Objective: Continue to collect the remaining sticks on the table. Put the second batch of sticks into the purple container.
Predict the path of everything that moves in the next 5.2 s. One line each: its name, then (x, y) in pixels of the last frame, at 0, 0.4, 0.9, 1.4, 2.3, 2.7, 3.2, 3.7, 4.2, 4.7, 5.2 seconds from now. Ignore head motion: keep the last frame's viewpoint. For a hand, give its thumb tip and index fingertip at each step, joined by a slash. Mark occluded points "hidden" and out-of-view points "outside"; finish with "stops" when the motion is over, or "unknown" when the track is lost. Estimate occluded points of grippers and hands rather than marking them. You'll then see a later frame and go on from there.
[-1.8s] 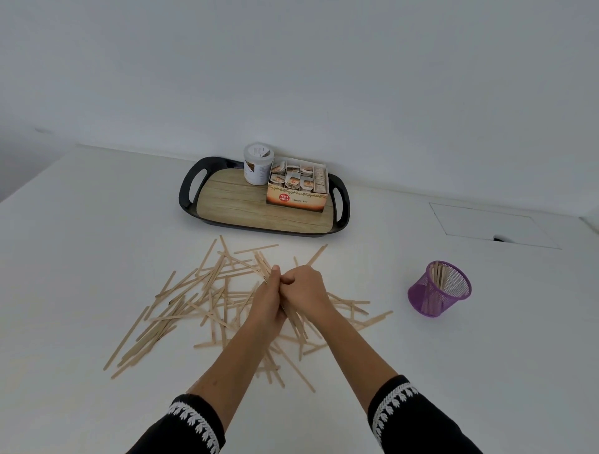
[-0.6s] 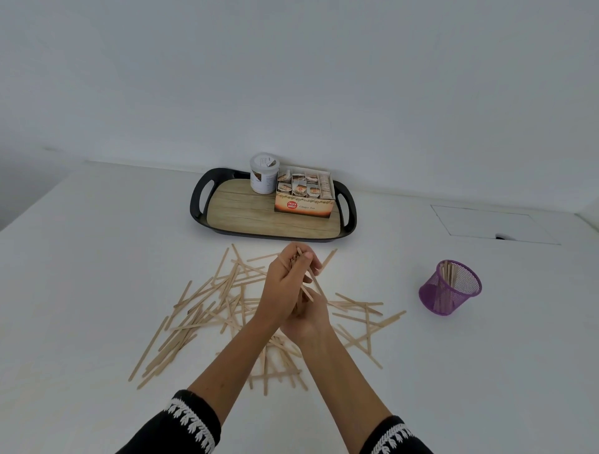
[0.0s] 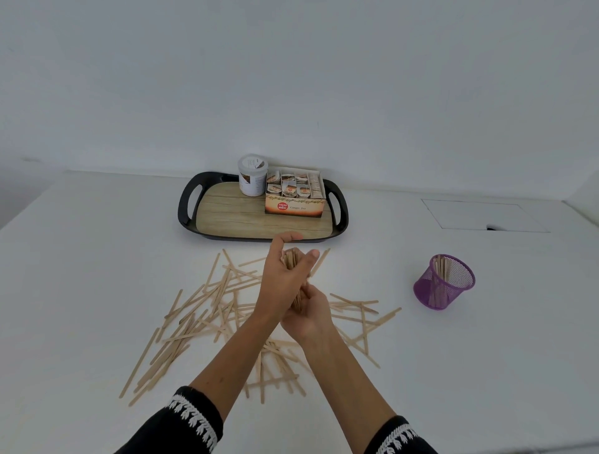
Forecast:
bundle of wooden sticks: (296, 278) (332, 275) (387, 279) (435, 266) (453, 273) (450, 273) (450, 273) hidden hidden hidden hidden
bundle of wooden sticks: hidden hidden hidden hidden hidden hidden hidden (346, 294) (338, 309) stops
left hand: (317, 253)/(307, 242) (344, 245)/(349, 276) (373, 259)/(400, 274) (417, 259)/(423, 259) (408, 311)/(393, 294) (408, 309)/(395, 292) (342, 311)/(331, 291) (309, 321)/(301, 301) (304, 325)/(301, 304) (305, 324)/(300, 312) (304, 322)/(301, 305)
right hand: (296, 278)/(287, 272) (333, 293)/(337, 292) (406, 288)/(398, 282) (458, 265)/(457, 258) (460, 261)/(445, 260) (471, 247)/(457, 243) (377, 352)/(377, 295) (351, 325)/(353, 306) (356, 318)/(348, 313) (351, 322)/(352, 322) (352, 321)/(349, 320)

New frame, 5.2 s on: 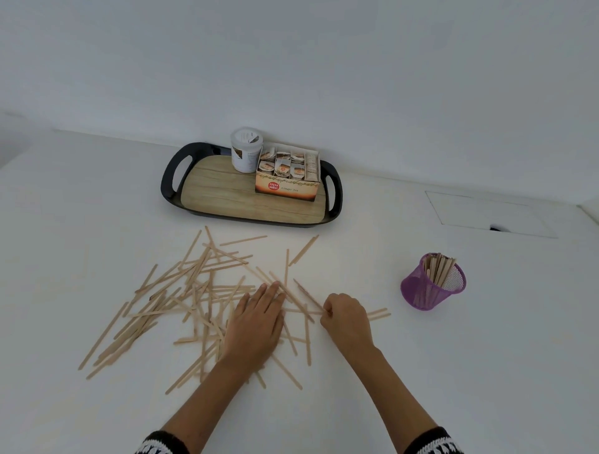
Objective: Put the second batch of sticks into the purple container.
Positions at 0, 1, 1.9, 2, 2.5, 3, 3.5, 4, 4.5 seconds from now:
bundle of wooden sticks: (316, 303) (270, 318) (261, 327) (261, 326) (263, 324) (264, 320) (263, 326) stops
pair of wooden sticks: (376, 315) (376, 315) (376, 315) (376, 315) (376, 315) (376, 315) (360, 322) (357, 323) (346, 322)
left hand: (279, 310)/(280, 291) (271, 304)/(284, 310) (260, 312)/(271, 315) (260, 311)/(272, 315) (263, 310)/(277, 313) (268, 308)/(279, 314) (263, 310)/(273, 315) stops
right hand: (331, 313)/(328, 312) (315, 317)/(318, 305) (319, 323)/(311, 317) (317, 324)/(314, 320) (312, 328)/(316, 336) (272, 328)/(263, 334) (379, 326)/(362, 311) (366, 323)/(366, 325) (358, 327)/(354, 321)

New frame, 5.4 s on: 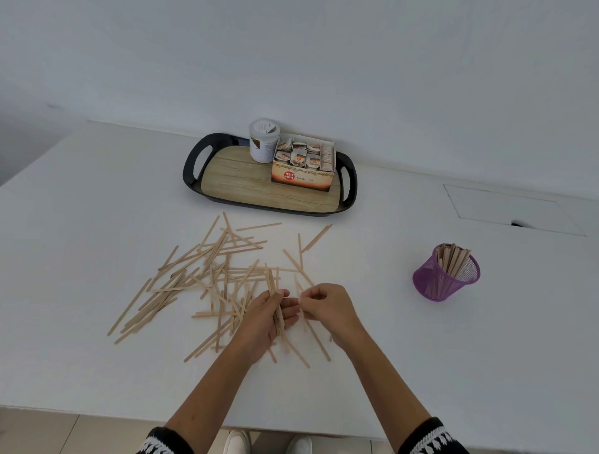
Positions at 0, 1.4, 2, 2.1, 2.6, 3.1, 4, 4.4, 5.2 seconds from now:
bundle of wooden sticks: (276, 305) (278, 307) (276, 310) (276, 309) (275, 308) (281, 293) (273, 285) stops
pair of wooden sticks: (317, 238) (317, 238) (317, 238) (317, 238) (317, 238) (317, 238) (308, 240) (314, 261) (316, 276)
left hand: (281, 290)/(292, 296) (278, 293)/(288, 296) (278, 289)/(295, 296) (276, 290)/(290, 299) (274, 290)/(285, 297) (287, 277)/(295, 282) (271, 264)/(280, 269) stops
right hand: (299, 301)/(298, 301) (335, 317)/(336, 325) (283, 295)/(275, 302) (294, 284)/(287, 286) (320, 280)/(311, 279) (311, 280)/(311, 274) (315, 255)/(311, 255) (330, 268)/(326, 269) (330, 291)/(327, 290)

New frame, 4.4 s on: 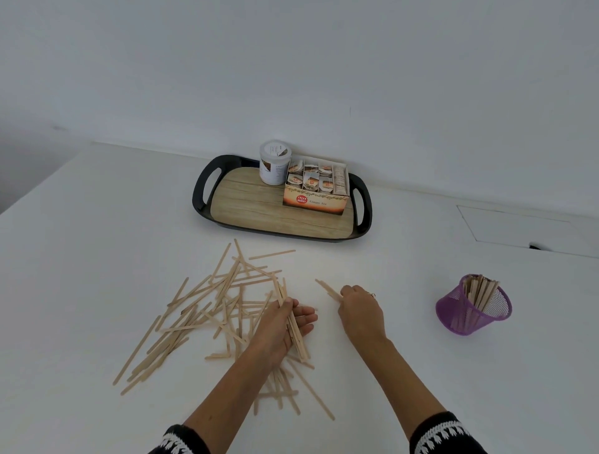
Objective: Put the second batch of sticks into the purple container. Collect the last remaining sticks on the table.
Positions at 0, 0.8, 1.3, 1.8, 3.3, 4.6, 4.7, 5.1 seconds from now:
bundle of wooden sticks: (292, 320) (290, 322) (292, 321) (292, 324) (340, 314) (504, 305) (499, 303) (500, 299)
pair of wooden sticks: (332, 292) (335, 311) (320, 311) hidden hidden hidden hidden hidden
left hand: (290, 299)/(300, 305) (290, 300)/(301, 307) (292, 300)/(302, 307) (291, 297)/(302, 309) (326, 268)/(354, 298) (404, 344)/(387, 319) (404, 344)/(387, 319) (399, 343)/(385, 317)
right hand: (350, 301)/(345, 300) (351, 326)/(350, 327) (317, 312)/(321, 318) (315, 310)/(307, 315) (361, 313)/(348, 312) (508, 291)/(491, 292) (497, 289)/(480, 289) (533, 277)/(521, 269)

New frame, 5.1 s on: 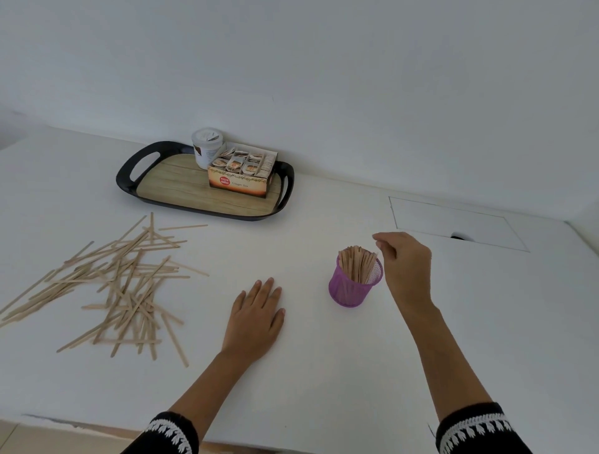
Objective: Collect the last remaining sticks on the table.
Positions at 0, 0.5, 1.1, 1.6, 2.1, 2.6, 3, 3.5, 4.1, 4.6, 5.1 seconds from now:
bundle of wooden sticks: hidden hidden hidden (157, 285) (159, 287) (160, 285) (169, 285) (193, 275) (197, 274) (205, 259) (219, 242)
left hand: (278, 308)/(275, 287) (234, 310)/(246, 292) (88, 319)/(102, 298) (123, 312)/(132, 289) (121, 303)/(131, 286) (108, 293)/(119, 277) (108, 293)/(121, 277) (104, 291)/(116, 269) (104, 291)/(117, 267) (108, 292)/(119, 275) (107, 290)/(118, 272)
right hand: (387, 243)/(378, 236) (263, 306)/(256, 296) (100, 336)/(164, 302) (161, 326)/(172, 296) (158, 307)/(184, 287) (156, 304)/(162, 287) (182, 291)/(177, 280) (192, 278)/(188, 268) (204, 249)/(188, 254) (209, 221)/(205, 235) (214, 229)/(212, 254)

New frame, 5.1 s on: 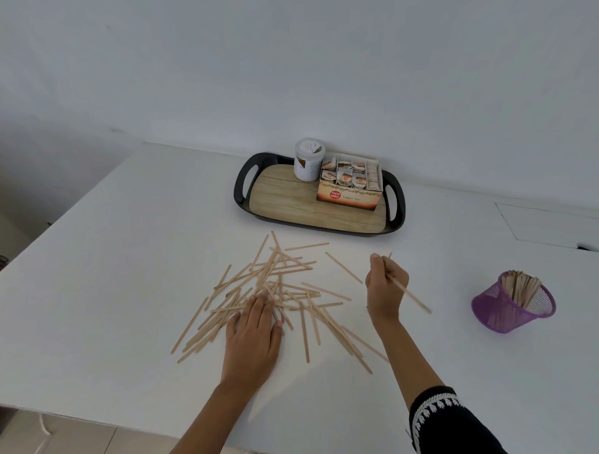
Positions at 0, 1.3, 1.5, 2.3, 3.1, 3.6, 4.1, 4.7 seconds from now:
bundle of wooden sticks: (384, 271) (352, 311) (329, 320) (269, 335) (268, 336) (268, 336) (269, 336) (307, 334)
left hand: (276, 322)/(269, 298) (292, 314)/(301, 301) (307, 300)/(322, 310) (266, 311)/(282, 316) (264, 311)/(282, 315) (263, 312)/(281, 315) (266, 313)/(283, 316) (301, 305)/(321, 312)
right hand: (374, 257)/(378, 285) (346, 266)/(337, 299) (328, 269)/(310, 312) (308, 339)/(345, 320) (339, 339)/(333, 323) (341, 338)/(341, 339) (339, 338)/(336, 337) (314, 311)/(311, 317)

